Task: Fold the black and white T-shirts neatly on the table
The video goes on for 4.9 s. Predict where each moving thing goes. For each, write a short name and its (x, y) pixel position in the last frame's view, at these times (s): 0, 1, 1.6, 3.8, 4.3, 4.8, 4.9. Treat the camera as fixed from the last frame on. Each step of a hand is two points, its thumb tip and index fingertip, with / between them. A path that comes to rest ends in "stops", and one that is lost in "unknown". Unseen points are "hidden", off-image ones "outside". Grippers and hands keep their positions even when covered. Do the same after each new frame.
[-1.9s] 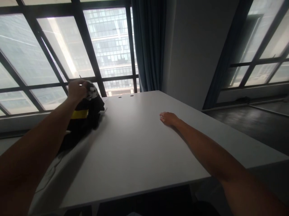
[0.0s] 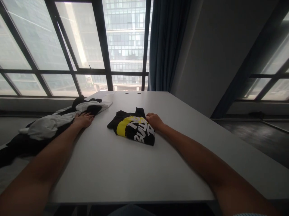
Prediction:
black T-shirt with yellow and white print: (133, 127) (141, 127) (141, 131) (136, 142) (139, 143) (139, 128) (140, 127)
left hand: (93, 119)/(93, 119) (110, 121)/(111, 120) (112, 127)/(112, 126) (119, 110)/(117, 110) unknown
right hand: (147, 120)/(146, 122) (162, 118)/(166, 117) unknown

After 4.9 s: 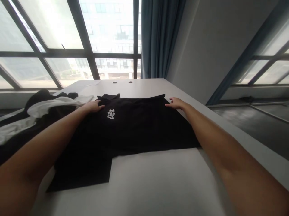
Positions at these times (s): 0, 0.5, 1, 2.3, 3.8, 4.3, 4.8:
left hand: (105, 106)/(99, 100) (96, 114)/(92, 109) (87, 131)/(87, 122) (65, 160)/(78, 152) unknown
right hand: (165, 105)/(169, 99) (167, 114)/(174, 113) (179, 125)/(183, 125) (195, 132)/(190, 130) (184, 120)/(184, 117) (187, 118)/(187, 116) (185, 124)/(182, 116)

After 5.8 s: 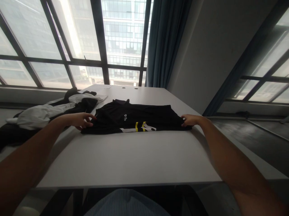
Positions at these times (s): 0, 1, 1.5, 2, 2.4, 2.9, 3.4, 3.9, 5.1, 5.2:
right hand: (180, 126)/(179, 121) (177, 121)/(173, 118) (175, 113)/(176, 111) (153, 121)/(152, 116) (155, 121)/(155, 116) (163, 118)/(164, 115) (162, 119)/(163, 115) (162, 119)/(162, 116) (172, 117)/(176, 114) (172, 118)/(177, 116)

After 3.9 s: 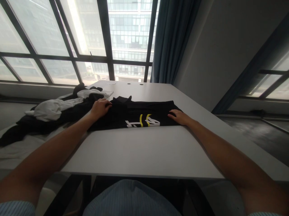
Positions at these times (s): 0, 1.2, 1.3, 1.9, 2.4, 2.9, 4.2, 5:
black T-shirt with yellow and white print: (141, 115) (141, 114) (141, 114) (145, 115) (146, 116) (145, 117) (142, 119) (145, 120)
left hand: (111, 107)/(112, 105) (115, 115)/(113, 110) (110, 113)/(106, 108) (121, 119)/(123, 114) (119, 119)/(119, 112) (118, 120)/(114, 111) (121, 90)/(122, 91) (127, 123)/(125, 124)
right hand: (167, 115)/(168, 112) (178, 113)/(183, 111) (179, 115)/(183, 113) (187, 117)/(187, 115) (176, 113)/(177, 108) (164, 116)/(164, 113) (165, 109)/(166, 107) (179, 113)/(175, 111)

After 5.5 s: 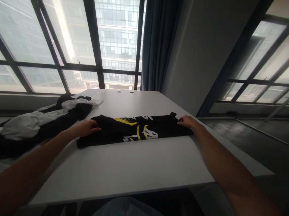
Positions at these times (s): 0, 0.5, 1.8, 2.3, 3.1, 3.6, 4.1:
left hand: (102, 129)/(97, 130) (94, 137)/(91, 134) (89, 136)/(86, 134) (89, 131)/(86, 129) (90, 142)/(92, 136) (83, 136)/(87, 131) (98, 131)/(91, 131)

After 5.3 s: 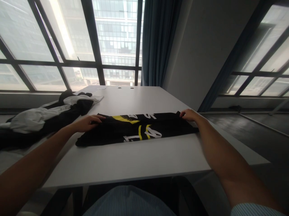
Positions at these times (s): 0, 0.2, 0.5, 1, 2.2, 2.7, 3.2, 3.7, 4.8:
black T-shirt with yellow and white print: (138, 128) (138, 127) (138, 128) (137, 128) (133, 119) stops
left hand: (102, 124)/(102, 125) (101, 119)/(102, 120) (104, 120)/(105, 117) (101, 119)/(101, 116) (101, 119)/(96, 121) (96, 124)/(93, 125) (96, 128)/(94, 122) (91, 125)/(93, 119) (90, 130)/(93, 123)
right hand: (184, 118)/(180, 118) (185, 117)/(184, 117) (171, 114)/(170, 112) (176, 116)/(177, 111) (154, 118)/(153, 115) (156, 116)/(156, 117) (159, 118)/(160, 114) (174, 117)/(174, 115) (181, 117)/(177, 111)

